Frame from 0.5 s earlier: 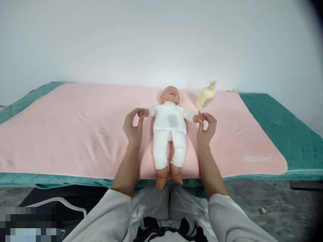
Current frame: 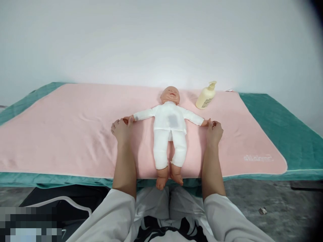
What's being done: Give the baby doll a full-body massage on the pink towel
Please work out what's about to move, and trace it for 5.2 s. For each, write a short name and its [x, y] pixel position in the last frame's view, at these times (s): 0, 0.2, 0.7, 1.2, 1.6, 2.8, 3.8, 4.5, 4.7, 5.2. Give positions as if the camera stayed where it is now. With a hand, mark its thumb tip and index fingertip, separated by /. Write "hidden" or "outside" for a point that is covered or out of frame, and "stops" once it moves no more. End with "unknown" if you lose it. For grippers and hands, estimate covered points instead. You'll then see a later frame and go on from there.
left hand: [131, 118]/[126, 120] [132, 119]/[127, 121] [137, 115]/[130, 107] [164, 124]/[162, 116] [168, 128]/[169, 122] [134, 114]/[130, 107] [135, 120]/[122, 117] [143, 97]/[135, 92] [147, 91]/[145, 91] [153, 92]/[153, 98]
right hand: [211, 120]/[211, 123] [210, 121]/[209, 124] [207, 120]/[212, 114] [183, 128]/[177, 125] [178, 130]/[173, 129] [209, 118]/[214, 115] [206, 120]/[212, 119] [202, 103]/[204, 97] [197, 96]/[199, 92] [190, 96]/[187, 98]

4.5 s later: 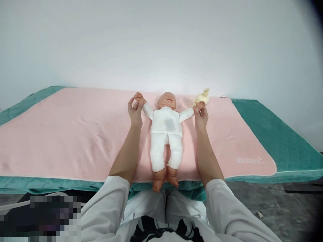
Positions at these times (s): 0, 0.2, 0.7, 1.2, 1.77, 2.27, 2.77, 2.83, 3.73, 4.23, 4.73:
left hand: [142, 102]/[134, 98] [145, 96]/[143, 96] [151, 97]/[151, 103] [151, 97]/[152, 101] [155, 103]/[147, 96] [150, 119]/[138, 110] [147, 130]/[143, 122] [147, 131]/[143, 124] [146, 101]/[146, 97] [155, 98]/[152, 105] [152, 99]/[150, 106]
right hand: [197, 108]/[199, 103] [192, 102]/[194, 98] [186, 101]/[184, 104] unknown

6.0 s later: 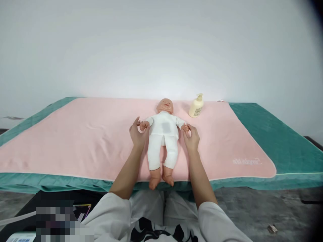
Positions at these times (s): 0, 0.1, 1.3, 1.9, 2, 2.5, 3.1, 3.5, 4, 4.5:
left hand: [148, 127]/[139, 118] [147, 129]/[138, 120] [144, 120]/[136, 115] [148, 102]/[149, 106] [150, 104]/[150, 109] [150, 106]/[149, 113] [150, 107]/[147, 106] [148, 115]/[144, 111] [144, 133]/[141, 129] [143, 134]/[140, 130]
right hand: [184, 130]/[186, 124] [184, 132]/[186, 127] [191, 116]/[192, 112] [185, 104]/[183, 104] [183, 104]/[181, 105] [179, 106]/[177, 106] [183, 110]/[185, 106] [182, 124]/[184, 117] [185, 138]/[184, 133] [183, 136]/[183, 131]

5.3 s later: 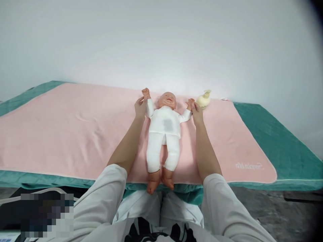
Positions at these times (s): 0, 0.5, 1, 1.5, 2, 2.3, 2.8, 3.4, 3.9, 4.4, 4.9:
left hand: [146, 97]/[146, 98] [151, 98]/[150, 106] [150, 98]/[151, 103] [150, 106]/[146, 102] [147, 124]/[138, 115] [144, 131]/[138, 123] [144, 133]/[139, 125] [143, 131]/[135, 122] [133, 119]/[125, 124] [122, 109]/[128, 112] [123, 112]/[126, 114]

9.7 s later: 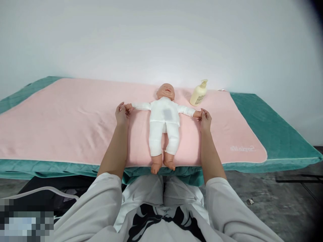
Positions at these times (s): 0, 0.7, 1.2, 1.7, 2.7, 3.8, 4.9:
left hand: [123, 103]/[123, 103] [128, 103]/[124, 104] [122, 102]/[125, 104] [125, 104]/[123, 104] [122, 103]/[125, 104] [126, 104]/[124, 104] [120, 114]/[118, 111]

